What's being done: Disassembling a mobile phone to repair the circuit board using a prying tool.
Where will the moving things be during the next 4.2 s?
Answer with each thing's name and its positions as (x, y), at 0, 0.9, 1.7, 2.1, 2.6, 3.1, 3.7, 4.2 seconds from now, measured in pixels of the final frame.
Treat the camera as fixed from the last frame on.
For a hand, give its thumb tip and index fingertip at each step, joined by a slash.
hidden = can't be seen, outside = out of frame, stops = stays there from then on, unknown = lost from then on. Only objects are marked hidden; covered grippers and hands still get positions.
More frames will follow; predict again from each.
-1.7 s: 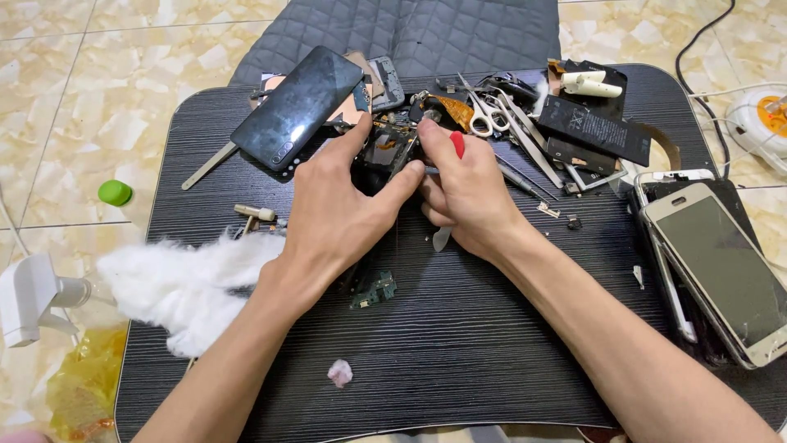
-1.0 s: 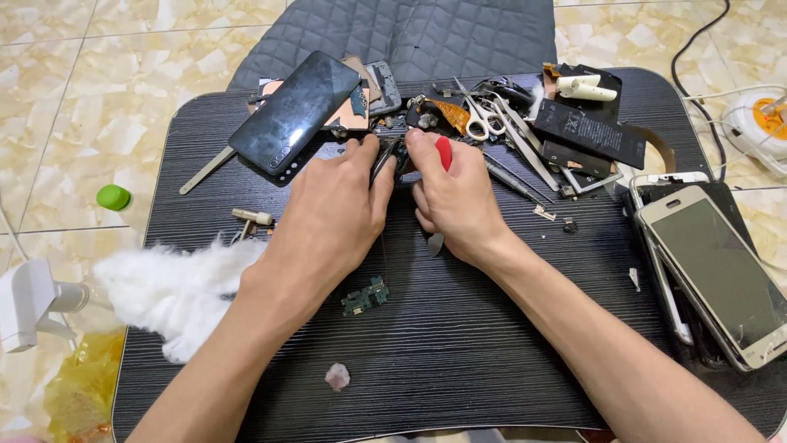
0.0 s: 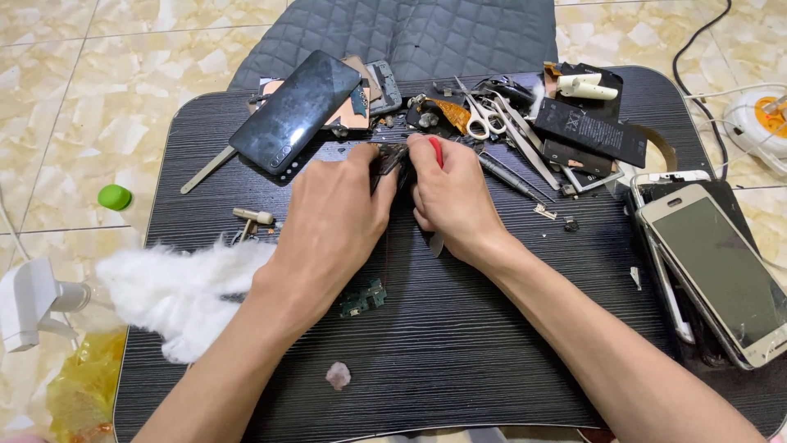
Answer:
opened black phone body: (390, 172) (390, 161) (383, 162) (386, 164) (386, 175) (392, 186) (385, 193) (380, 184)
red-handled prying tool: (435, 167) (477, 155) (474, 154) (476, 152) (478, 153) (472, 164) (463, 149) (485, 134)
black plastic phone rim frame: hidden (367, 180) (357, 172) (355, 164) (305, 167) (269, 182) stops
small green circuit board: (363, 298) (374, 264) (371, 267) (371, 267) (371, 267) (392, 278) (398, 275) (399, 261)
left hand: (391, 166)/(377, 158) (408, 199)/(359, 127) (394, 189)/(349, 141) (396, 191)/(350, 139) (340, 159)/(277, 117) (359, 131)/(351, 115) (402, 157)/(390, 127) (386, 143)/(362, 91)
right hand: (414, 135)/(409, 168) (464, 115)/(484, 151) (452, 119)/(471, 151) (458, 117)/(472, 148) (460, 118)/(472, 148) (457, 116)/(454, 130) (447, 110)/(429, 121) (546, 50)/(483, 98)

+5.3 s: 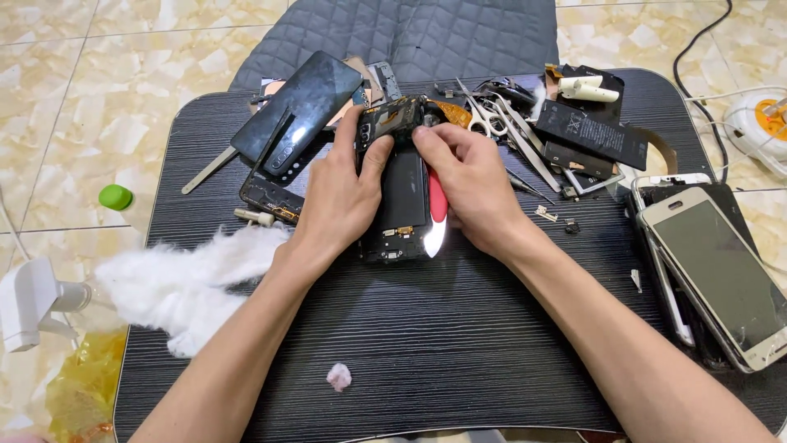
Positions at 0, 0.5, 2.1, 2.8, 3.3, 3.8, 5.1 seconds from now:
red-handled prying tool: (438, 203) (440, 210) (426, 217) (425, 218) (424, 216) (425, 215) (438, 215)
left hand: (387, 133)/(364, 107) (404, 151)/(374, 101) (365, 134)/(366, 132) (359, 127)/(361, 134) (355, 122)/(356, 139) (362, 121)/(357, 134) (379, 137)/(348, 109)
right hand: (416, 127)/(406, 147) (411, 148)/(408, 161) (408, 157)/(409, 168) (407, 157)/(407, 167) (405, 157)/(405, 168) (399, 155)/(398, 169) (410, 149)/(406, 165)

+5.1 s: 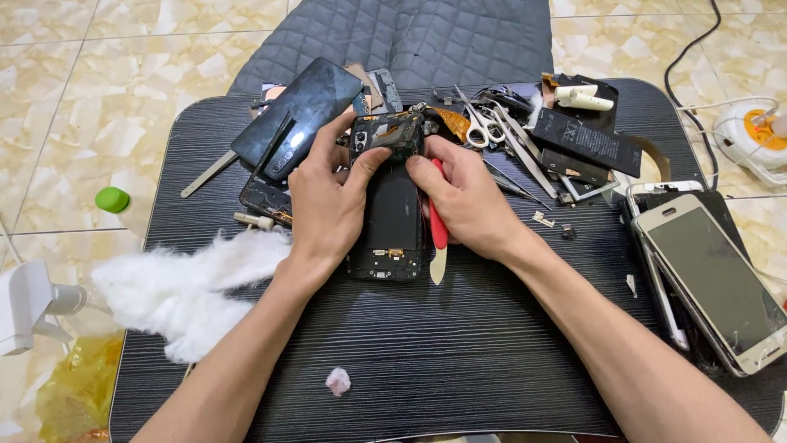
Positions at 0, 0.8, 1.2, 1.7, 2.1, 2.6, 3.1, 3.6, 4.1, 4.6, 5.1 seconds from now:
opened black phone body: (389, 198) (392, 186) (382, 177) (378, 186) (368, 178) (370, 180) (375, 190) (370, 195) (371, 196) (368, 200) (363, 197)
red-handled prying tool: (438, 221) (436, 218) (429, 158) (390, 168) (386, 173) (386, 170) (385, 170) (386, 175) (382, 173) (383, 185) (385, 193)
left hand: (381, 144)/(350, 116) (391, 154)/(359, 125) (364, 167)/(346, 124) (312, 122)/(386, 115) (298, 116)/(380, 114) (296, 115)/(386, 109) (307, 121)/(389, 116) (304, 123)/(386, 113) (304, 125)/(384, 115) (290, 131)/(378, 130) (287, 139)/(373, 137)
right hand: (411, 157)/(407, 172) (422, 143)/(407, 153) (443, 120)/(441, 122) (388, 171)/(390, 158) (400, 170)/(387, 181) (398, 166)/(379, 180) (395, 168)/(377, 184) (377, 174)/(379, 180) (374, 177)/(386, 184) (370, 183)/(393, 195) (365, 189)/(385, 205)

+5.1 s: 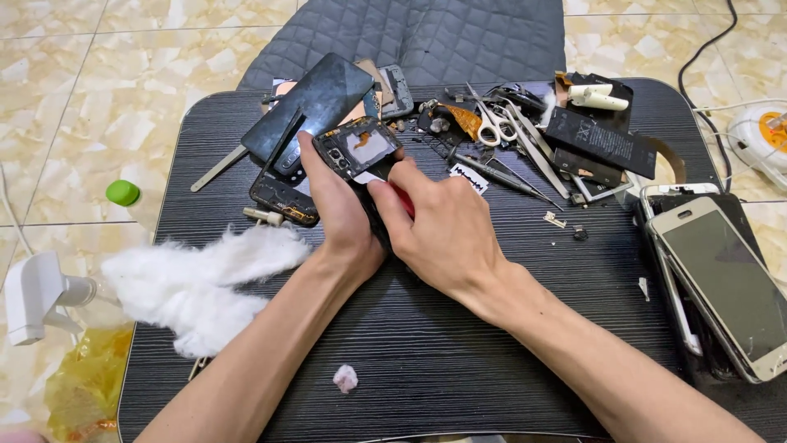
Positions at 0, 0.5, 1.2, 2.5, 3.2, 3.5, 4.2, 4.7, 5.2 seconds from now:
opened black phone body: (373, 194) (379, 198) (377, 200) (382, 204) (381, 209) stops
left hand: (298, 134)/(384, 134) (302, 123)/(391, 128) (300, 125)/(386, 129) (306, 125)/(399, 135) (305, 126)/(395, 131) (305, 123)/(401, 135) (297, 126)/(385, 150) (301, 119)/(390, 142) (303, 119)/(393, 145)
right hand: (375, 186)/(395, 202) (383, 181)/(401, 196) (378, 182)/(398, 198) (386, 186)/(393, 189) (379, 186)/(391, 185) (376, 183)/(386, 190) (370, 186)/(389, 189) (371, 185)/(393, 204) (370, 180)/(397, 208)

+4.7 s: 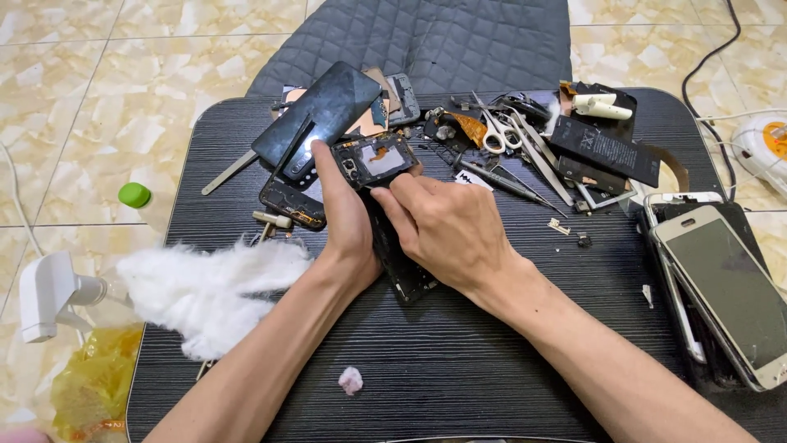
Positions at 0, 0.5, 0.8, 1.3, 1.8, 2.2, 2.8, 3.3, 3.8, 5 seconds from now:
opened black phone body: (386, 217) (386, 214) (395, 217) (391, 207) (397, 217) (401, 220) (393, 215) (401, 220) (396, 205) (342, 170)
red-handled prying tool: (393, 193) (407, 199) (416, 195) (429, 176) (442, 161) (454, 162) (465, 142) (467, 139) (461, 151) (426, 176)
left hand: (314, 125)/(400, 148) (315, 124)/(402, 151) (329, 124)/(410, 150) (316, 126)/(416, 133) (333, 112)/(430, 141) (343, 122)/(427, 145) (346, 120)/(430, 143) (364, 112)/(446, 139) (330, 110)/(422, 125) (264, 120)/(331, 94)
right hand: (380, 190)/(401, 209) (379, 184)/(404, 212) (386, 179)/(407, 211) (403, 179)/(417, 163) (413, 160)/(424, 138) (420, 152)/(430, 144) (413, 154)/(430, 151) (424, 137)/(438, 153) (421, 142)/(449, 166) (397, 180)/(391, 175)

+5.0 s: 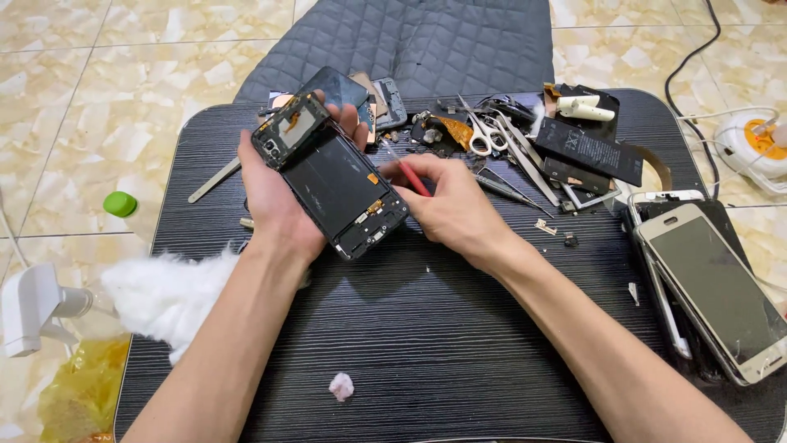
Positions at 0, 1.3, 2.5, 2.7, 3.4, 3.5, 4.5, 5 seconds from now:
opened black phone body: (330, 176) (342, 176) (358, 157) (353, 157) (359, 164) stops
red-handled prying tool: (413, 180) (432, 178) hidden hidden (402, 229) (403, 230) (403, 233) (419, 234)
left hand: (250, 127)/(316, 100) (272, 128)/(333, 113) (319, 115)/(393, 121) (316, 122)/(390, 121) (321, 131)/(411, 143) (324, 131)/(413, 144) (317, 132)/(411, 153) (314, 119)/(408, 161)
right hand: (385, 185)/(378, 180) (401, 173)/(411, 189) (427, 166)/(412, 155) (410, 197)/(392, 181) (390, 222)/(377, 190) (392, 222)/(377, 190) (387, 228)/(377, 198) (395, 221)/(385, 192)

